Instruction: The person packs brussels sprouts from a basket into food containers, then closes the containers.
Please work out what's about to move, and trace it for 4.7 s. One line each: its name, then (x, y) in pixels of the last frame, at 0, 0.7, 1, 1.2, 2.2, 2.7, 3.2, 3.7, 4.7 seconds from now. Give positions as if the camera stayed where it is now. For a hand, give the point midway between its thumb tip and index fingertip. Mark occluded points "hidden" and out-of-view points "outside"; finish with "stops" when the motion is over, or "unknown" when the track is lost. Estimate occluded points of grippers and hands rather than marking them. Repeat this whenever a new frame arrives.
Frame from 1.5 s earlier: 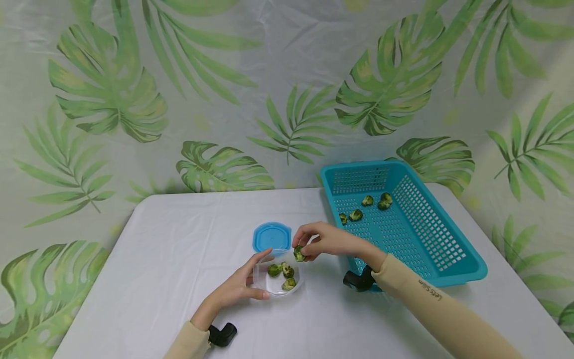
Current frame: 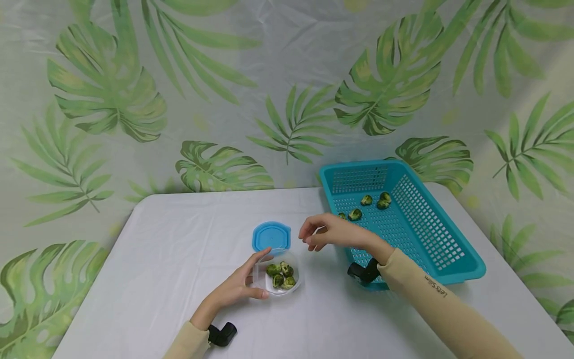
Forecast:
right hand: (307, 239) (338, 212) (348, 206) (354, 203) (362, 204) (359, 209) (358, 212) (359, 207) (356, 207)

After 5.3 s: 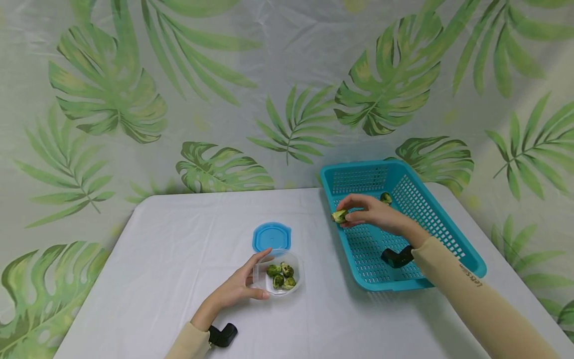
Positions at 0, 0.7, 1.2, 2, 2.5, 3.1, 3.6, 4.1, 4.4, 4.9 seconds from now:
brussels sprout: (339, 215) (320, 230) (304, 243) (283, 270) (280, 284) stops
right hand: (344, 213) (326, 226) (309, 239) (288, 266) (285, 278) (290, 260) (306, 236) (328, 218) (338, 212) (351, 206)

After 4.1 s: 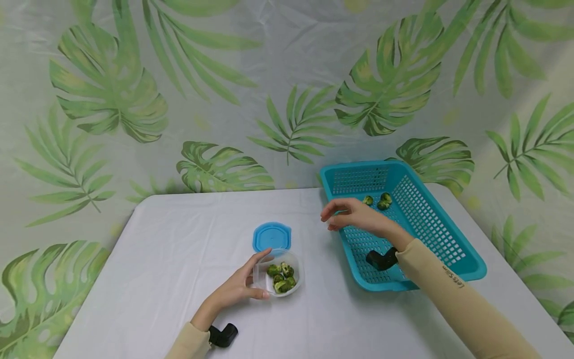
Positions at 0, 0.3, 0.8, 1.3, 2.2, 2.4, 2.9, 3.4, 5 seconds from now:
right hand: (329, 218) (339, 212) (351, 206) (354, 208) (347, 213) (346, 214) (346, 215) (347, 214) (347, 209)

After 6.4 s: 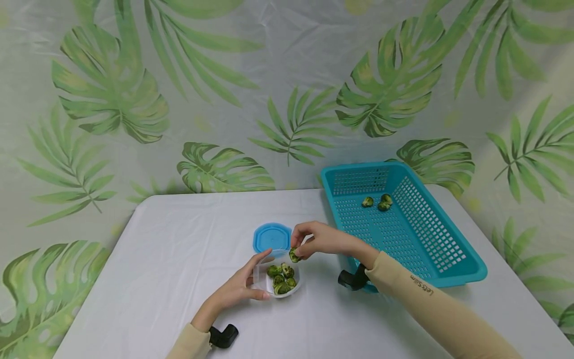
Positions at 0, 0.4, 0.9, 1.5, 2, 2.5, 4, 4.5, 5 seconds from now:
brussels sprout: (294, 255) (283, 270) (267, 283) stops
right hand: (298, 249) (286, 264) (283, 268) (297, 247) (317, 226) (338, 210) (369, 195) (371, 197) (368, 201)

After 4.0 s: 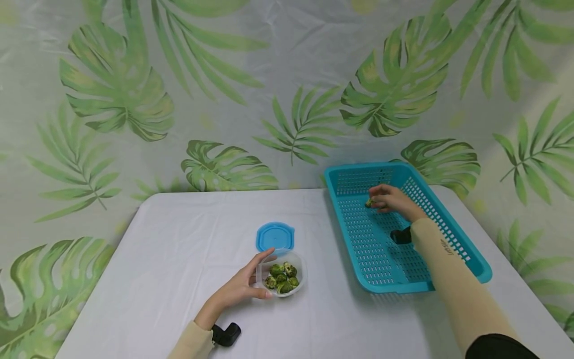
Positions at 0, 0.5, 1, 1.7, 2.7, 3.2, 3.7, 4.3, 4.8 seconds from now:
brussels sprout: (369, 202) (369, 202) (369, 202) (369, 201) (364, 205) (352, 212) (336, 219) (317, 229) (306, 236)
right hand: (373, 195) (375, 197) (372, 201) (372, 198) (366, 200) (354, 208) (338, 214) (319, 225) (308, 231)

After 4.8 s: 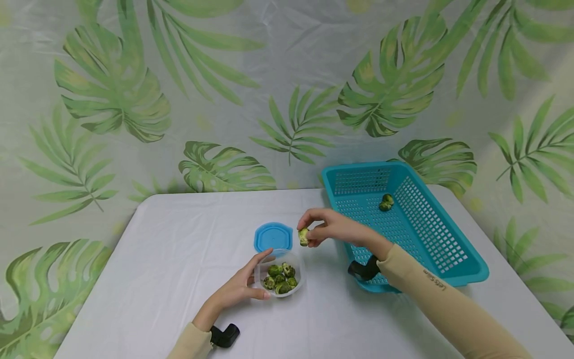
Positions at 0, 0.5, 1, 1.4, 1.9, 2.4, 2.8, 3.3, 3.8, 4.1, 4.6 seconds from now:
brussels sprout: (304, 236) (297, 247) (290, 257) (288, 268) (283, 268) stops
right hand: (306, 232) (298, 242) (292, 253) (292, 259) (295, 251) (306, 235) (321, 223) (337, 214) (354, 205) (362, 201) (379, 196)

